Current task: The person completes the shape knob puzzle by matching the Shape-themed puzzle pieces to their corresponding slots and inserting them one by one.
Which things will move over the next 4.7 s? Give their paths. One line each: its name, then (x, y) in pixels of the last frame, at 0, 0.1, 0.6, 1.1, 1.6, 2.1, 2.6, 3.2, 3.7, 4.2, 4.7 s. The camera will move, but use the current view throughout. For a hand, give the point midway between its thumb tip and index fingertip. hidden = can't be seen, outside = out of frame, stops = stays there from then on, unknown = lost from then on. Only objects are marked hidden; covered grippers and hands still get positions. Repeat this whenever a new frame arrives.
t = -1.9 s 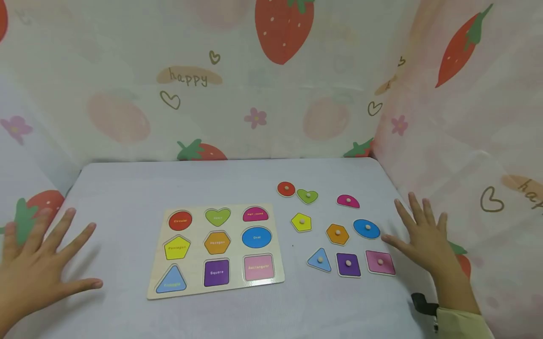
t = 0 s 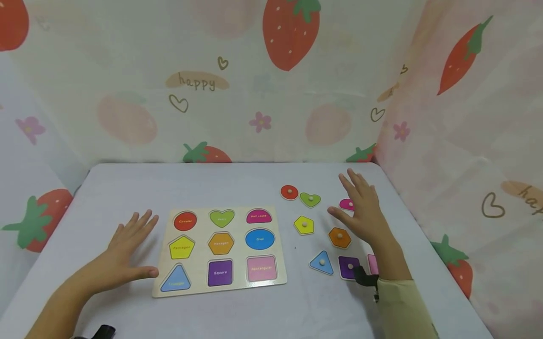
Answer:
red circle puzzle piece: (289, 192) (289, 192) (289, 192) (289, 192) (289, 192) (289, 192) (289, 192) (288, 192) (288, 192) (284, 190) (266, 191)
left hand: (166, 238) (166, 239) (167, 243) (168, 250) (170, 254) (169, 259) stops
right hand: (326, 192) (323, 190) (308, 182) (297, 175) (290, 174) (285, 178) (284, 185) (283, 190) (284, 190) (280, 188) (263, 189)

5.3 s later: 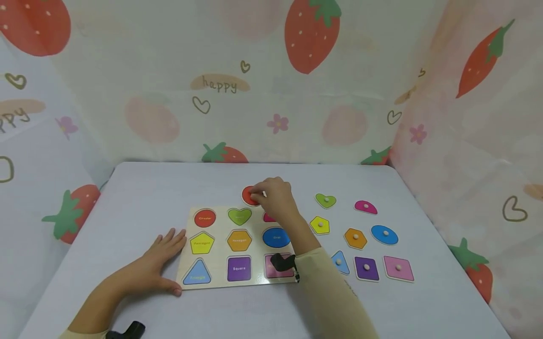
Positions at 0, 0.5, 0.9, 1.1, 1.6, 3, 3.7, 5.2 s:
red circle puzzle piece: (251, 196) (230, 204) (214, 208) (210, 211) (202, 217) stops
right hand: (249, 193) (229, 201) (215, 204) (212, 206) (203, 211) (203, 213) (203, 212) (265, 202)

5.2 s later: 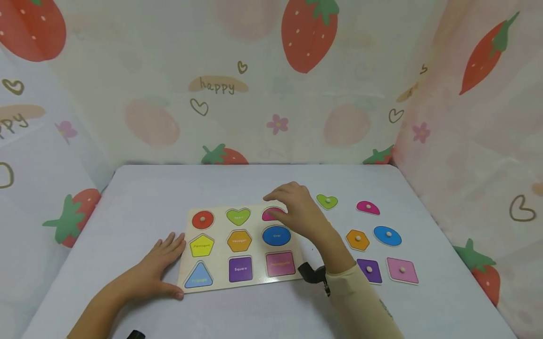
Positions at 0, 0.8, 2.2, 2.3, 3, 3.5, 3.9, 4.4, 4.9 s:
green heart puzzle piece: (327, 202) (327, 202) (325, 201) (325, 201) (324, 201) (323, 197) (316, 189) (288, 187) (247, 198)
right hand: (264, 204) (307, 181) (319, 198) (319, 198) (319, 197) (318, 192) (311, 186) (287, 184) (248, 195)

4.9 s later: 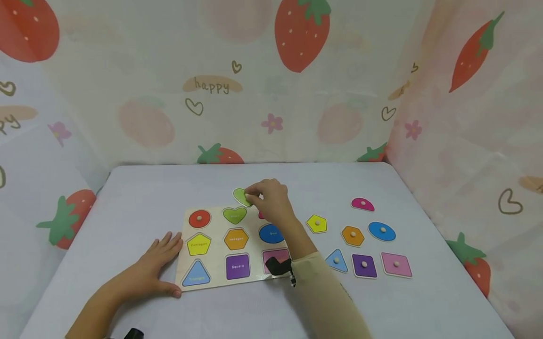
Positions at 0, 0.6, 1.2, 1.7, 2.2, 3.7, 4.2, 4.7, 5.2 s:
green heart puzzle piece: (243, 197) (232, 205) (232, 214) stops
right hand: (244, 193) (234, 200) (235, 207) (233, 209) (233, 209) (251, 193) (291, 191) (324, 176) (348, 178)

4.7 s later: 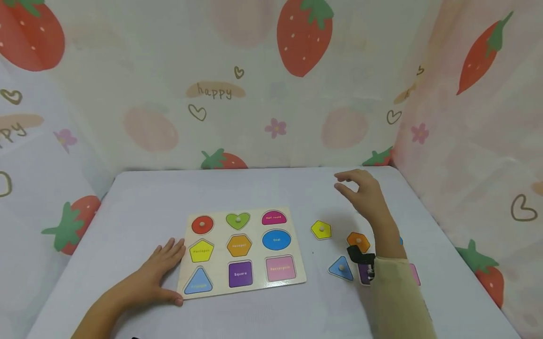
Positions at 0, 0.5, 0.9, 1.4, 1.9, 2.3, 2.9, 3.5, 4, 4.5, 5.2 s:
magenta semicircle puzzle piece: (368, 209) (368, 209) (368, 209) (366, 209) (366, 209) (367, 208) (364, 198) (347, 189) (312, 185) (286, 193) (273, 206)
right hand: (328, 181) (353, 182) (357, 192) (357, 201) (358, 204) (358, 204) (356, 196) (340, 187) (306, 184) (284, 190) (270, 201)

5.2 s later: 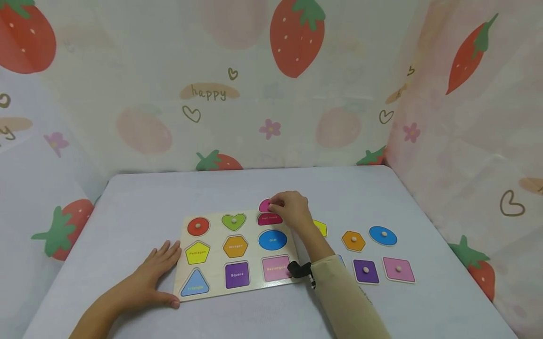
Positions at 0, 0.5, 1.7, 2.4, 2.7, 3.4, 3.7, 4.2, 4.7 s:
magenta semicircle puzzle piece: (269, 206) (268, 215) stops
right hand: (266, 202) (265, 209) (265, 212) (265, 212) (266, 213) (292, 218) (301, 218) (309, 221) (309, 223)

